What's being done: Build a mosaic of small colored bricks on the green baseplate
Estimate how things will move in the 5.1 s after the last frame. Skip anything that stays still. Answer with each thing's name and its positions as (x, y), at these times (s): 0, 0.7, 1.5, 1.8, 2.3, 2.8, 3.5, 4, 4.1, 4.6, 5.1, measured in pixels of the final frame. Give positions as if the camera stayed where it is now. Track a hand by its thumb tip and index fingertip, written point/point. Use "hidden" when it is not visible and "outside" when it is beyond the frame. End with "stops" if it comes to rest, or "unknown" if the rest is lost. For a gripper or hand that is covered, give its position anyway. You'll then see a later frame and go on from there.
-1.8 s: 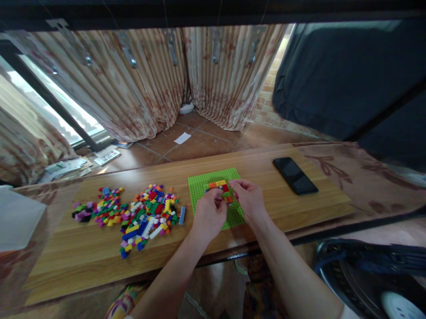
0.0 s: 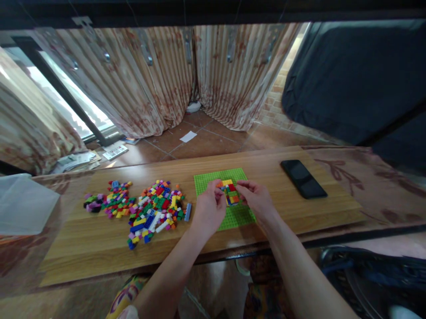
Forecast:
small red brick: hidden hidden hidden hidden hidden hidden (200, 186) (220, 192) (221, 193) hidden hidden
left hand: (222, 197)/(223, 182) (213, 201)/(214, 192) (210, 203)/(215, 196) (211, 204)/(215, 199) (160, 190)/(162, 185) (157, 193)/(161, 193) (200, 189)/(202, 189) (218, 195)/(223, 192) stops
right hand: (235, 185)/(235, 184) (222, 190)/(224, 183) (214, 195)/(216, 183) (215, 192)/(218, 183) (222, 185)/(222, 184) (221, 183)/(222, 183) (237, 175)/(232, 177) (235, 175)/(229, 179) (235, 175)/(229, 180) (234, 176)/(229, 180) (227, 188)/(226, 179)

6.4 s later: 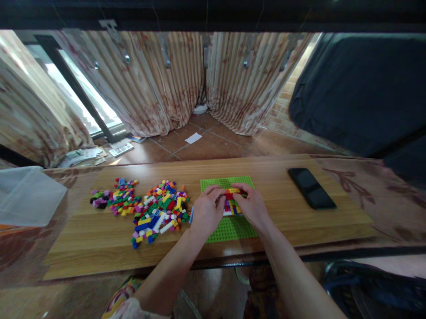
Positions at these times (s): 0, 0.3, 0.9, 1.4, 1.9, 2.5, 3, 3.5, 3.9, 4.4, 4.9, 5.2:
left hand: (223, 197)/(228, 194) (225, 198)/(229, 194) (226, 199)/(230, 194) (226, 200)/(230, 198) (226, 198)/(233, 195) (225, 196)/(226, 187) (223, 198)/(226, 190) (197, 188)/(199, 181) (169, 187)/(175, 184) (158, 210)/(172, 200) (165, 208)/(173, 202) (165, 200)/(170, 203)
right hand: (235, 194)/(230, 186) (235, 194)/(231, 186) (235, 194)/(230, 186) (236, 191)/(231, 186) (235, 189)/(231, 187) (232, 191)/(231, 186) (231, 193)/(231, 186) (250, 181)/(245, 184) (249, 182)/(244, 185) (244, 183)/(241, 187) stops

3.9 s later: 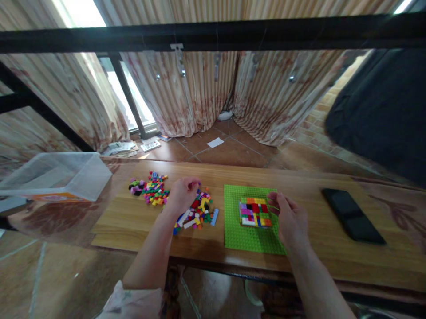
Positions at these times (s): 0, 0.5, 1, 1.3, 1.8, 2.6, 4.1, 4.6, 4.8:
red square brick: hidden hidden hidden hidden hidden (222, 201) (211, 199) (213, 201) (213, 201)
left hand: (196, 185)/(201, 184) (183, 205)/(196, 198) (189, 204)/(196, 200) (191, 197)/(194, 200) (193, 205)/(201, 202) (219, 208)/(224, 203) (206, 202)/(211, 201) (198, 202)/(207, 196) (195, 202)/(202, 197)
right hand: (277, 193)/(270, 196) (272, 194)/(267, 198) (270, 195)/(266, 198) (270, 195)/(265, 197) (270, 196)/(265, 197) stops

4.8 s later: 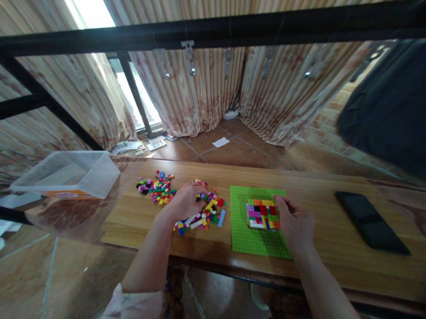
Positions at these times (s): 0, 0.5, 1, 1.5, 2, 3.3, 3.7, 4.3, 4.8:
thin yellow brick: hidden hidden (246, 206) (262, 214) hidden (261, 214) stops
left hand: (202, 202)/(209, 198) (211, 199)/(214, 201) (247, 208)/(250, 209) (259, 214)/(269, 217) (260, 215)/(268, 220) (227, 190)/(234, 189) (203, 188)/(210, 188) (195, 200)/(194, 201) (182, 199)/(187, 202)
right hand: (277, 198)/(273, 199) (278, 197)/(272, 198) (280, 196)/(273, 198) (280, 196)/(272, 197) (274, 199)/(269, 200) (278, 198)/(273, 197) (273, 199)/(270, 197) (257, 215)/(260, 198) (255, 213)/(260, 198)

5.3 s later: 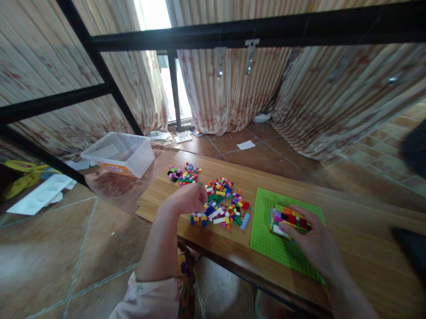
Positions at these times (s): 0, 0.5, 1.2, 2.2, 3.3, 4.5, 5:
left hand: (201, 209)/(204, 208) (190, 210)/(194, 210) (193, 225)/(195, 212) (238, 207)/(246, 202) (226, 212)/(235, 209) (271, 217)/(272, 217) (286, 213)/(285, 217)
right hand: (281, 221)/(288, 208) (281, 221)/(287, 209) (282, 221)/(287, 208) (335, 216)/(321, 207) (317, 212)/(306, 209) (312, 213)/(302, 209) (314, 212)/(303, 207)

